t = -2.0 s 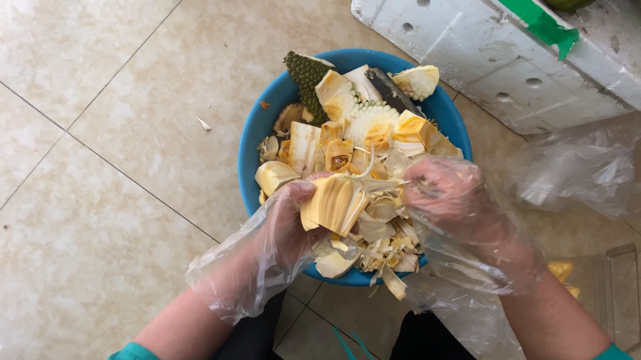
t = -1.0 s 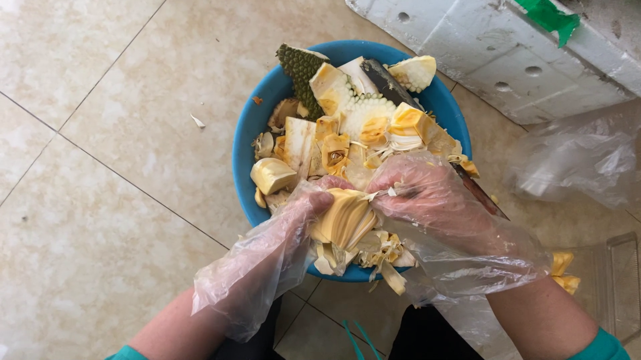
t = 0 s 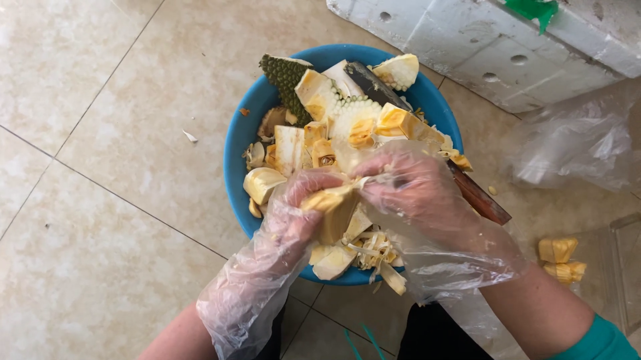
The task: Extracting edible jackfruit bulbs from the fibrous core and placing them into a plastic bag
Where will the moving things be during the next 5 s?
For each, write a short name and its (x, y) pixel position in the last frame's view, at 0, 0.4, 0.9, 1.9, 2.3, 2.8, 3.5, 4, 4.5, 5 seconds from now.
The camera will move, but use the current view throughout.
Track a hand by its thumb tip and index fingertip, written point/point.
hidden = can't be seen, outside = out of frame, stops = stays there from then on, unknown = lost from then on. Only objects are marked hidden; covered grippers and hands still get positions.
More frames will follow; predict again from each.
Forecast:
large ridged yellow jackfruit bulb: (335, 208) (344, 214) (333, 206) (322, 191) (315, 190) (337, 215) (334, 215) (311, 189) (330, 200) (238, 198)
left hand: (319, 198)/(337, 179) (349, 222)/(350, 192) (323, 212)/(336, 175) (298, 195)/(310, 154) (285, 184)/(305, 158) (332, 214)/(347, 189) (337, 222)/(338, 185) (278, 176)/(304, 164) (304, 182)/(326, 173) (216, 180)/(270, 114)
right hand: (366, 183)/(358, 171) (364, 199)/(361, 197) (377, 189)/(370, 182) (380, 190)/(382, 182) (375, 172)/(364, 152) (363, 186)/(355, 173) (376, 197)/(370, 189) (406, 166)/(374, 140) (382, 169)/(369, 169) (369, 160)/(368, 113)

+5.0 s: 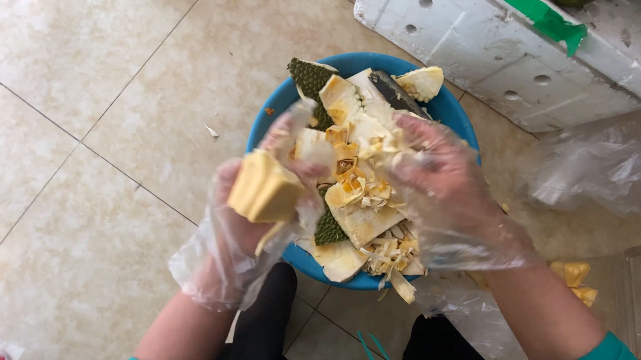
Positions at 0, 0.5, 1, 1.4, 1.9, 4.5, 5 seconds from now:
large ridged yellow jackfruit bulb: (264, 189) (311, 165) (307, 165) (314, 173) (368, 186) (576, 313) (585, 313)
left hand: (247, 169)/(300, 111) (287, 156)/(299, 138) (282, 159)/(303, 140) (295, 162)/(332, 148) (345, 162)/(353, 125) unknown
right hand: (391, 163)/(392, 118) (349, 224)/(352, 149) (503, 230)/(503, 186) (471, 291)/(494, 164) (479, 279)/(488, 190) (579, 308)/(573, 313) (593, 324)/(592, 336)

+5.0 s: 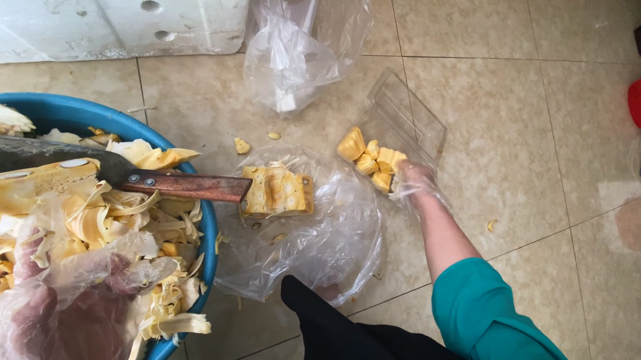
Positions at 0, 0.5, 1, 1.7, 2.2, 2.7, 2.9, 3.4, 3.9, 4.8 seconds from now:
left hand: (31, 285)/(24, 231) (61, 282)/(59, 254) outside outside outside outside outside outside outside outside
right hand: (400, 164)/(406, 172) (399, 162)/(402, 168) (419, 157)/(421, 163) (300, 185)/(269, 141) outside (6, 259)/outside (1, 251)/outside outside outside outside

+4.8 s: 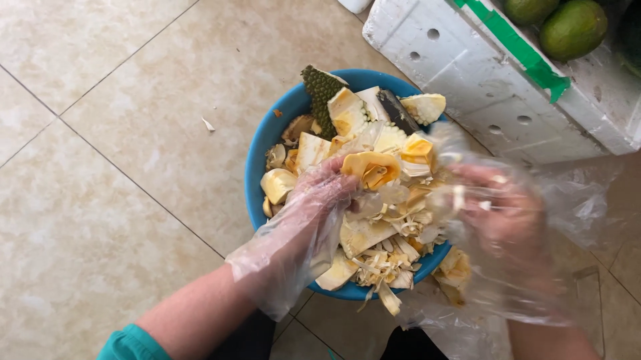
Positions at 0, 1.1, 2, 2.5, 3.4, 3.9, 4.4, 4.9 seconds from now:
small orange-yellow jackfruit bulb: (371, 169) (371, 172) (376, 188) (364, 173) (380, 198) (368, 179) (364, 182) (366, 186)
left hand: (359, 183)/(367, 162) (371, 189)/(362, 178) (377, 202)/(362, 191) (361, 188)/(357, 172) (374, 218)/(370, 200) (359, 194)/(354, 183) (365, 193)/(355, 188) (368, 201)/(356, 181)
right hand: (440, 183)/(445, 164) (387, 191)/(396, 177) (383, 185)/(375, 159) (391, 197)/(382, 189) (376, 188)/(370, 174) (381, 205)/(398, 202) (369, 199)/(358, 188) (364, 184)/(353, 177)

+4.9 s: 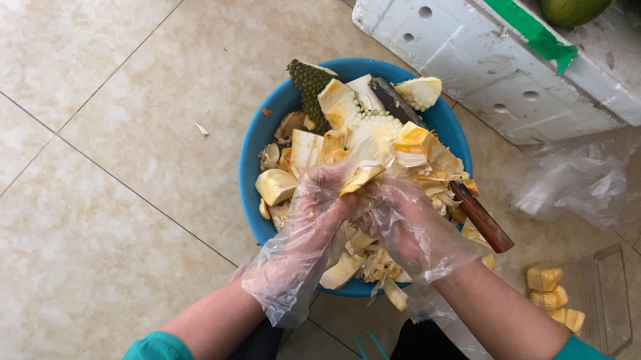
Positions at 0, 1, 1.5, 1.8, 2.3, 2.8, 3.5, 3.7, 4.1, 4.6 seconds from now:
small orange-yellow jackfruit bulb: (362, 179) (327, 154) (357, 197) (359, 204) (356, 209) (358, 215) (361, 214) (366, 210) (387, 183) (375, 200)
left hand: (362, 195)/(350, 175) (319, 155)/(332, 145) (344, 184)/(348, 173) (354, 177)/(360, 169) (349, 188)/(350, 176) (350, 192)/(352, 182) (351, 193)/(354, 186) (358, 195)/(360, 178) (319, 181)/(318, 155) (381, 251)/(370, 179)
right hand: (357, 177)/(346, 170) (401, 195)/(408, 184) (396, 207)/(387, 188) (387, 210)/(378, 198) (384, 210)/(380, 208) (379, 220)/(379, 212) (379, 216)/(371, 207) (380, 206)/(377, 199) (414, 187)/(410, 187) (393, 212)/(385, 216)

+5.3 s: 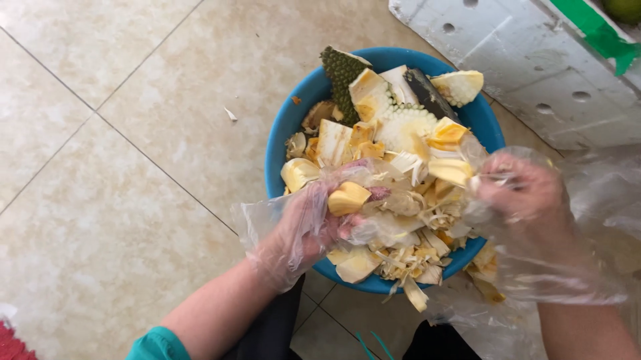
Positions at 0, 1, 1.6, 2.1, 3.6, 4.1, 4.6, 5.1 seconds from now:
small orange-yellow jackfruit bulb: (349, 198) (368, 168) (403, 205) (482, 196) hidden hidden hidden hidden
left hand: (340, 186)/(364, 165) (360, 177)/(364, 148) (365, 177)/(412, 174) (352, 184)/(410, 160) (397, 218)/(416, 197) (418, 148)/(490, 135) (332, 77)/(356, 51) (298, 52)/(355, 59)
right hand: (474, 181)/(487, 199) (520, 218)/(508, 217) (424, 217)/(416, 187) (481, 212)/(486, 183) outside outside/(566, 213) (411, 246)/(409, 234) outside/(537, 349)

